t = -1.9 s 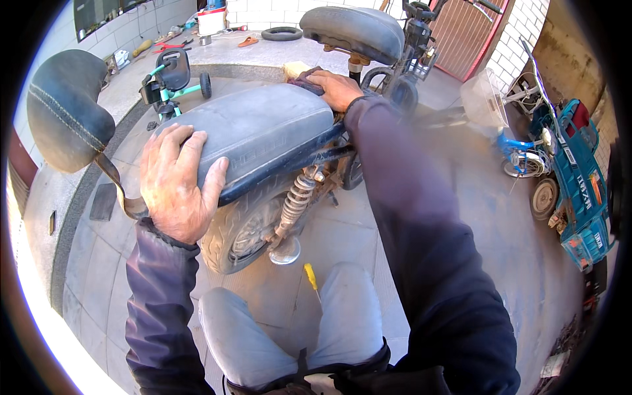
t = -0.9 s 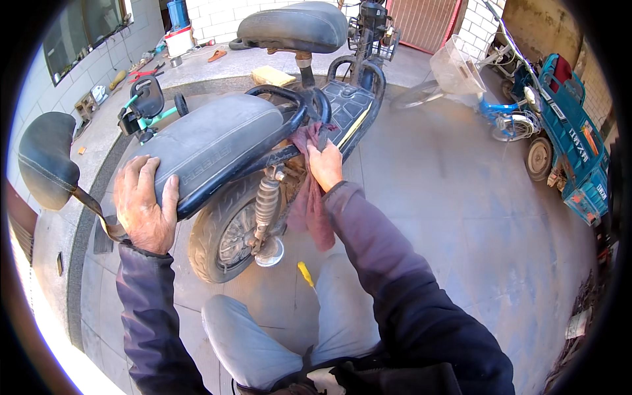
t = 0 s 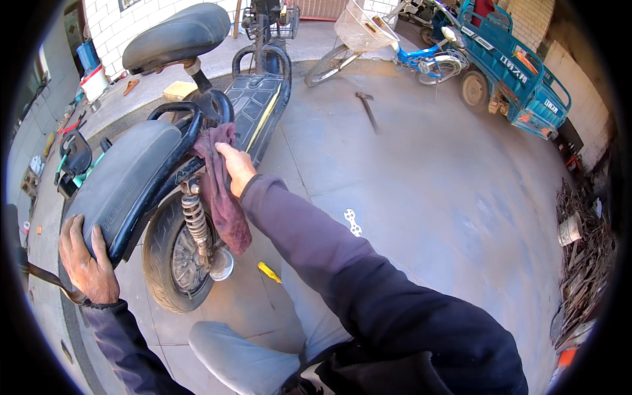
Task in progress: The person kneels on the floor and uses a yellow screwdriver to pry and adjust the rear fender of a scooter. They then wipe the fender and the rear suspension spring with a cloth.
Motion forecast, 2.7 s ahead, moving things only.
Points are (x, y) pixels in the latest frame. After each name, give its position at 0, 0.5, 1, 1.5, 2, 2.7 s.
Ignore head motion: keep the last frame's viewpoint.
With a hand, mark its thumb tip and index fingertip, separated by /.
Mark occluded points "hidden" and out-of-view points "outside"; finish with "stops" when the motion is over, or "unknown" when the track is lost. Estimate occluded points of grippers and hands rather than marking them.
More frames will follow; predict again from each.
maroon cloth: (221, 188) (226, 184) (209, 166) (248, 204) (244, 148) (225, 186)
right hand: (219, 142)/(214, 149) (236, 147)/(245, 134) (203, 162)/(225, 144) (259, 177)/(263, 167) (245, 142)/(252, 128) (230, 180)/(224, 172)

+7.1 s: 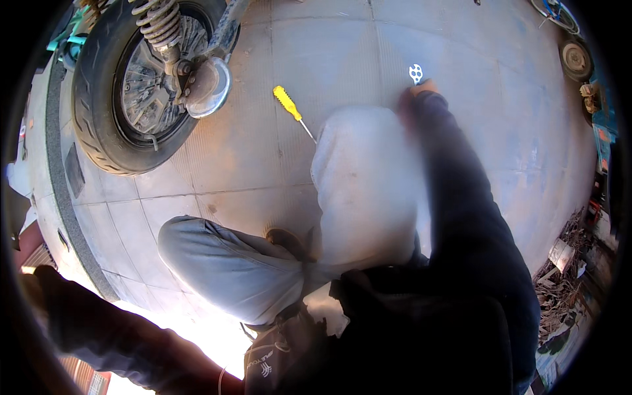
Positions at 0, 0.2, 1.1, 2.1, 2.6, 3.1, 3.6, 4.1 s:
maroon cloth: (405, 107) (409, 109) (405, 109) (397, 120) (394, 113) (392, 138) (388, 164) (384, 190)
yellow-handled screwdriver: (295, 114) (295, 114) (295, 114) (292, 115) (293, 118) (302, 124) (301, 137) (322, 157)
flat silver multi-hole wrench: (416, 77) (416, 77) (416, 77) (402, 94) (401, 91) (396, 110) (396, 127) (395, 143)
right hand: (411, 86)/(421, 85) (412, 89)/(420, 87) (412, 92)/(422, 91) (404, 105)/(408, 100) (394, 95)/(406, 86) (391, 115)/(394, 111) (391, 151)/(396, 149) (387, 148)/(396, 147)

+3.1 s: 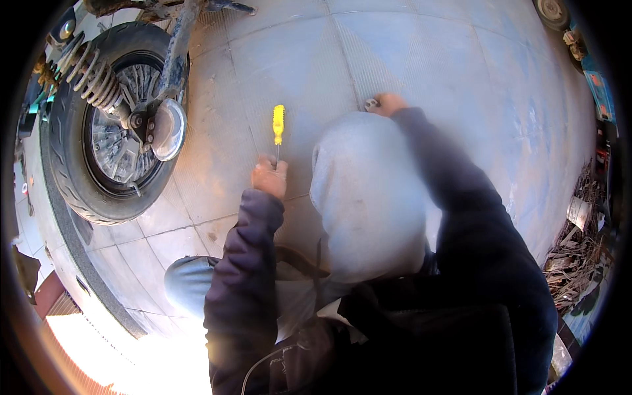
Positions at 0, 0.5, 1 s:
maroon cloth: (377, 132) (379, 160) (379, 187)
yellow-handled screwdriver: (278, 140) (265, 159) (266, 184)
flat silver multi-hole wrench: (372, 103) (376, 120) (379, 138)
left hand: (281, 161)/(274, 163) (271, 176)/(272, 191) (276, 230)/(283, 250)
right hand: (370, 109)/(374, 104) (380, 146)/(385, 142) (374, 143)/(383, 140)

